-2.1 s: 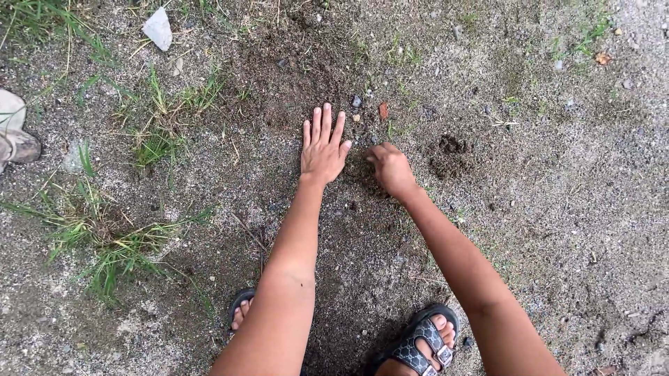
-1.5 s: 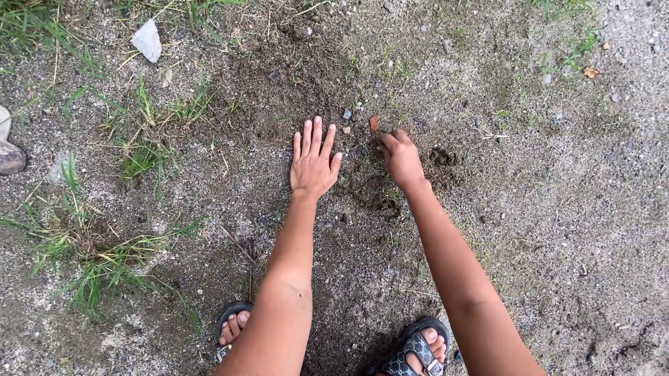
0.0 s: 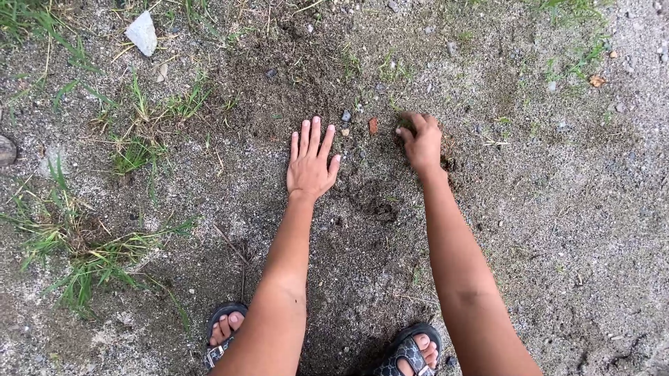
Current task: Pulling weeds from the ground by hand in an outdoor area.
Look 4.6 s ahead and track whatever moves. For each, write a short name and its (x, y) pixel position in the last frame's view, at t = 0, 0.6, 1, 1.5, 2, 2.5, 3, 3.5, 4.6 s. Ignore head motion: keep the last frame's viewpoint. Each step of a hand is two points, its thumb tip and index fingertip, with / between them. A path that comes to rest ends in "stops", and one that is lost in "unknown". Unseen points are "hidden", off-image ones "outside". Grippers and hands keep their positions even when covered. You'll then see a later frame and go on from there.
bunch of green weeds: (403, 121) (401, 107) (412, 99) (421, 94) (419, 83) (426, 68) (425, 59) (414, 57) (394, 68)
right hand: (399, 130)/(405, 116) (401, 111)/(405, 107) (407, 99)/(406, 98) (413, 93)/(413, 91) (411, 79)/(415, 84) (416, 66)/(418, 68) (420, 63)/(420, 62) (414, 64)/(415, 60) (394, 73)/(399, 71)

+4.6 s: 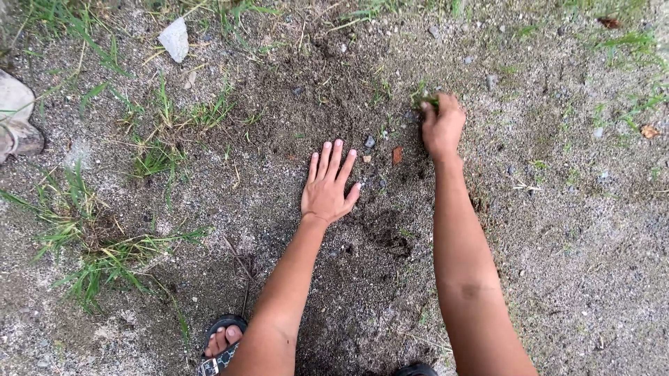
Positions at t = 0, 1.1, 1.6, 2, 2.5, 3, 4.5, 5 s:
bunch of green weeds: (426, 100) (456, 92) (423, 110) (401, 110) (412, 96) (394, 92) (378, 81) (409, 85)
right hand: (426, 105)/(431, 104) (440, 89)/(435, 89) (407, 115)/(408, 109) (392, 115)/(397, 113) (402, 96)/(405, 94) (388, 97)/(388, 94) (374, 100)/(383, 88) (408, 93)/(412, 97)

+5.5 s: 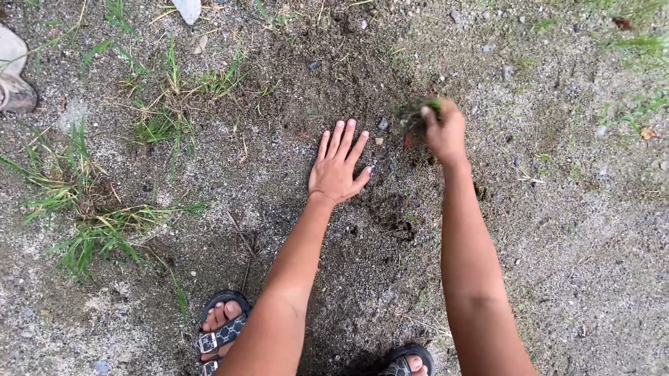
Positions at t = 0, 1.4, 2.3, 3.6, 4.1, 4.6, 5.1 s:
bunch of green weeds: (420, 112) (405, 171) (406, 127) (408, 199) (411, 197) (387, 154) (382, 140)
left hand: (369, 168)/(365, 132) (349, 153)/(350, 148) (343, 159)/(348, 146) (389, 161)/(389, 153) (374, 153)/(374, 145) (406, 78)/(409, 58) (457, 184)/(472, 165)
right hand: (420, 110)/(419, 109) (399, 177)/(404, 173) (402, 127)/(404, 126) (397, 216)/(412, 202) (418, 208)/(420, 206) (405, 174)/(411, 161) (448, 222)/(448, 219)

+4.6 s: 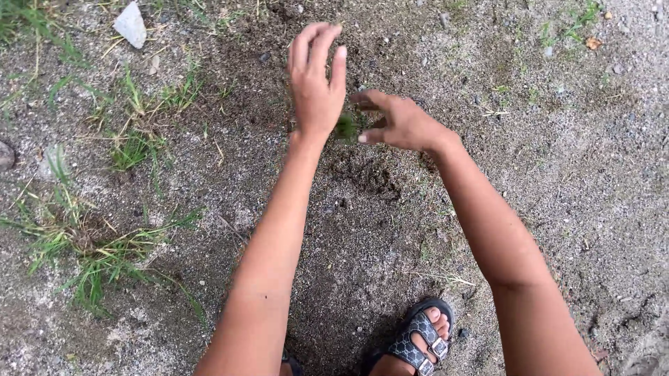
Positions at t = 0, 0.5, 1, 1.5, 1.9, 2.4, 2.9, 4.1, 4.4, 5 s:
bunch of green weeds: (345, 127) (338, 115) stops
left hand: (340, 49)/(336, 28) (425, 140)/(434, 118) (417, 137)/(426, 117) (395, 161)/(402, 134) (391, 176)/(398, 149) (389, 183)/(397, 156) (393, 187)/(400, 163) (391, 187)/(398, 161) (391, 187)/(399, 161) (429, 175)/(440, 163)
right hand: (367, 143)/(370, 129) (428, 180)/(427, 177) (422, 172)/(425, 176) (455, 181)/(466, 188) (448, 194)/(444, 198) (432, 196)/(438, 197) (451, 177)/(443, 181) (404, 195)/(416, 210) (398, 193)/(411, 195) (418, 214)/(439, 210)

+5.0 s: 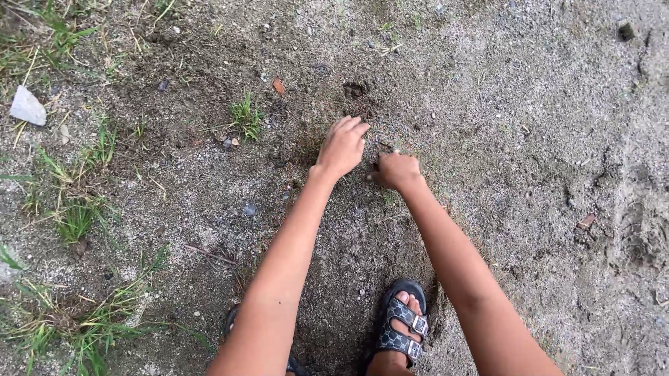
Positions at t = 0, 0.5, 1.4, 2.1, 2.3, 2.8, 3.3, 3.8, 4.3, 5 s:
left hand: (361, 139)/(367, 125) (354, 153)/(362, 143) (362, 146)/(368, 131) (376, 157)/(382, 148) (370, 168)/(378, 147) (368, 173)/(380, 149) (367, 173)/(380, 150) stops
right hand: (368, 178)/(387, 167) (384, 173)/(388, 174) (374, 189)/(379, 190) (368, 190)/(386, 196) (375, 191)/(378, 190) (414, 147)/(417, 148) (405, 154)/(409, 160) (403, 172)/(410, 178) (407, 168)/(418, 168) (399, 175)/(408, 180)

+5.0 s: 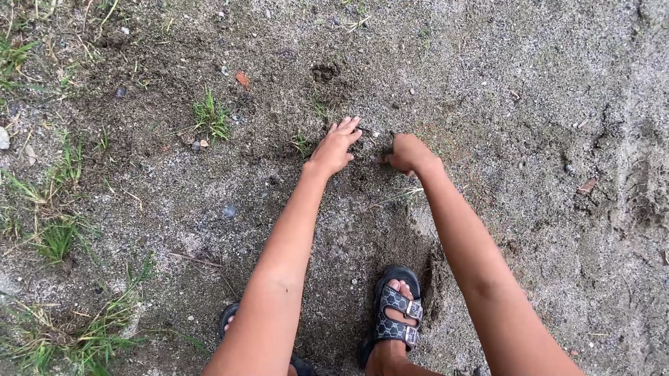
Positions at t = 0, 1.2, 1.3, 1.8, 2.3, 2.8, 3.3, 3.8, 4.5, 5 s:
bunch of green weeds: (210, 117) (210, 117) (210, 117) (195, 116) (135, 168) (81, 206) stops
left hand: (351, 159)/(365, 134) (323, 141)/(331, 139) (313, 144)/(319, 142) (216, 136)/(216, 126) (151, 180)/(148, 174) (244, 151)/(254, 144) (257, 148)/(256, 146) (241, 150)/(242, 149) (239, 152)/(243, 148) (233, 161)/(239, 161)
right hand: (391, 160)/(400, 164) (371, 105)/(374, 100) (356, 104)/(357, 95) (281, 154)/(277, 138) (194, 191)/(180, 164) (239, 226)/(232, 221) (284, 161)/(284, 150) (274, 151)/(279, 145) (283, 152)/(268, 146) (275, 132)/(278, 127)

